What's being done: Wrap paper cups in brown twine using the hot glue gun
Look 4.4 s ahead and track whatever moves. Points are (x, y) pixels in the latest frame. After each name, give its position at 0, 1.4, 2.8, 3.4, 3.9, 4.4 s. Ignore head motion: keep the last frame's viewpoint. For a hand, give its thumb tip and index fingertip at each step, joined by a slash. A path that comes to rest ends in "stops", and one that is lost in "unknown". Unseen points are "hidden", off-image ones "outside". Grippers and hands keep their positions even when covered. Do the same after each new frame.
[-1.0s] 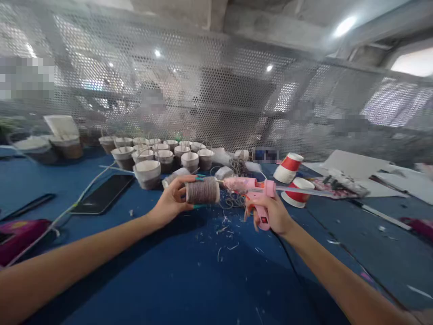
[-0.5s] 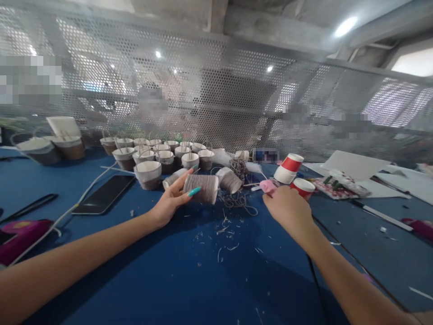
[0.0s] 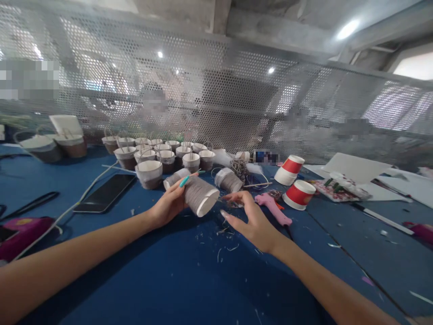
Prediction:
loose brown twine: (230, 205) (226, 217) (231, 210) (234, 206) (229, 213) (233, 209)
left hand: (187, 184)/(197, 174) (193, 186)/(201, 179) (192, 192)/(201, 180) (196, 195)/(198, 181) (197, 201)/(199, 180) (194, 201)/(199, 180)
right hand: (226, 214)/(228, 202) (238, 212)/(237, 225) (249, 189)/(248, 207) (254, 191)/(251, 204) (244, 199)/(245, 224) (254, 190)/(254, 211)

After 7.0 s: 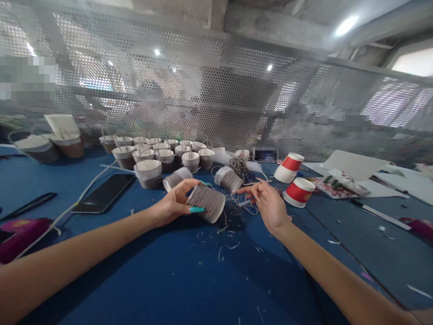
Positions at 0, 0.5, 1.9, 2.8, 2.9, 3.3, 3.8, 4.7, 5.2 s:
twine-wrapped paper cup: (208, 202) (208, 202) (207, 196) (200, 186) (197, 184) (183, 172) (196, 184) stops
pink hot glue gun: (274, 202) (274, 202) (274, 202) (265, 198) (266, 198) (272, 175) (266, 173) (252, 188) (251, 188)
left hand: (196, 211)/(200, 185) (196, 210)/(199, 186) (199, 212)/(202, 187) (198, 201)/(193, 177) (197, 198)/(190, 175) (187, 184)/(172, 166) (196, 201)/(190, 179) (195, 200)/(194, 183) (195, 200)/(192, 180)
right hand: (259, 180)/(259, 198) (255, 187)/(255, 209) (239, 200)/(245, 199) (268, 212)/(273, 203) (268, 209)/(270, 203) (269, 183)/(271, 189) (254, 181)/(251, 186) (241, 199)/(247, 206) (242, 200)/(248, 205)

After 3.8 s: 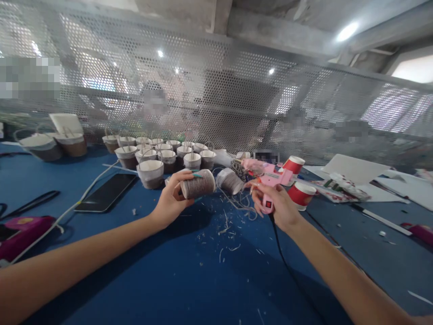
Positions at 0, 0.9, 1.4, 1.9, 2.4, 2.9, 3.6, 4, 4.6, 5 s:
pink hot glue gun: (268, 176) (254, 191) (253, 191) (253, 190) (252, 191) (264, 180) (263, 174) (256, 179) (251, 184) (251, 184)
right hand: (256, 183)/(253, 188) (243, 201)/(249, 208) (244, 202)/(250, 208) (244, 203)/(251, 210) (242, 205)/(254, 212) (253, 187)/(254, 197) (258, 184)/(267, 191) (247, 195)/(263, 214) (243, 194)/(260, 218) (242, 194)/(256, 215)

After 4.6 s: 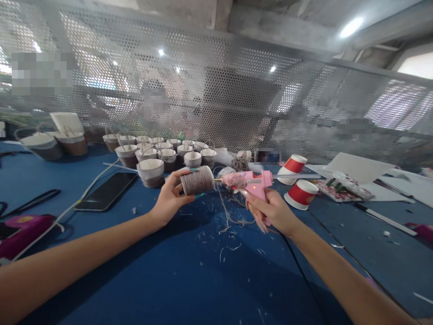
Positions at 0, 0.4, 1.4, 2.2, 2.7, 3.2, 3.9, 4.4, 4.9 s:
twine-wrapped paper cup: (198, 181) (198, 181) (201, 185) (215, 212) (213, 212) (213, 210) stops
pink hot glue gun: (252, 183) (251, 183) (262, 196) hidden hidden hidden hidden hidden hidden
loose brown twine: (234, 210) (234, 210) (234, 210) (246, 207) (246, 207) (242, 218) (245, 214) (245, 207) (244, 212)
left hand: (197, 198)/(189, 174) (197, 198)/(190, 174) (199, 200)/(193, 175) (203, 220)/(215, 187) (202, 217)/(215, 190) (202, 213)/(213, 192) (201, 214)/(212, 189) (201, 217)/(212, 189) (202, 219)/(211, 190)
right hand: (244, 193)/(261, 218) (243, 193)/(257, 214) (254, 198)/(253, 175) (245, 190)/(245, 187) (248, 184)/(251, 185) (262, 195)/(253, 220) (259, 188)/(250, 211) (268, 178)/(263, 192) (262, 186)/(255, 208)

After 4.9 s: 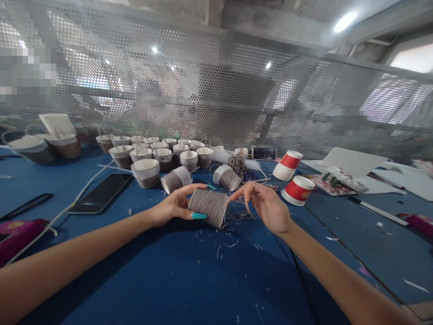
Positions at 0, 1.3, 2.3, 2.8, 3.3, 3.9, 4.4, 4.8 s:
twine-wrapped paper cup: (209, 206) (210, 202) (209, 206) (208, 196) (207, 198) (208, 203) (206, 196) (204, 196)
left hand: (198, 217)/(207, 188) (199, 213)/(205, 186) (196, 220)/(207, 191) (199, 208)/(202, 184) (199, 208)/(203, 187) (199, 215)/(205, 193) (198, 207)/(200, 185) (201, 207)/(201, 184)
right hand: (257, 183)/(250, 204) (257, 186)/(252, 214) (257, 177)/(251, 198) (260, 178)/(256, 197) (252, 182)/(247, 202) (254, 180)/(250, 195) unknown

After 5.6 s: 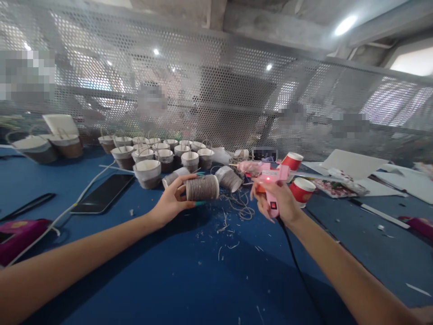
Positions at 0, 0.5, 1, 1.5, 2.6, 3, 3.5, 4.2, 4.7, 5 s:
twine-wrapped paper cup: (202, 189) (201, 187) (201, 186) (200, 186) (199, 185) (199, 185) (201, 189) (209, 206) stops
pink hot glue gun: (268, 175) (252, 187) (252, 187) (252, 188) (267, 177) (264, 195) (269, 199) hidden hidden hidden
loose brown twine: (240, 206) (240, 206) (240, 206) (240, 206) (240, 206) (240, 206) (230, 207) (237, 207) (237, 206) (240, 200)
left hand: (199, 205)/(196, 178) (198, 204)/(195, 178) (198, 203)/(194, 177) (198, 201)/(193, 176) (196, 196)/(191, 175) (197, 195)/(192, 172) (194, 193)/(196, 173) (199, 208)/(209, 185) stops
right hand: (257, 180)/(256, 193) (238, 195)/(234, 193) (236, 200)/(249, 207) (239, 201)/(246, 204) (253, 183)/(257, 191) (264, 195)/(275, 186) (239, 201)/(242, 218) (245, 194)/(232, 185) (247, 190)/(234, 187) (251, 188)/(255, 181)

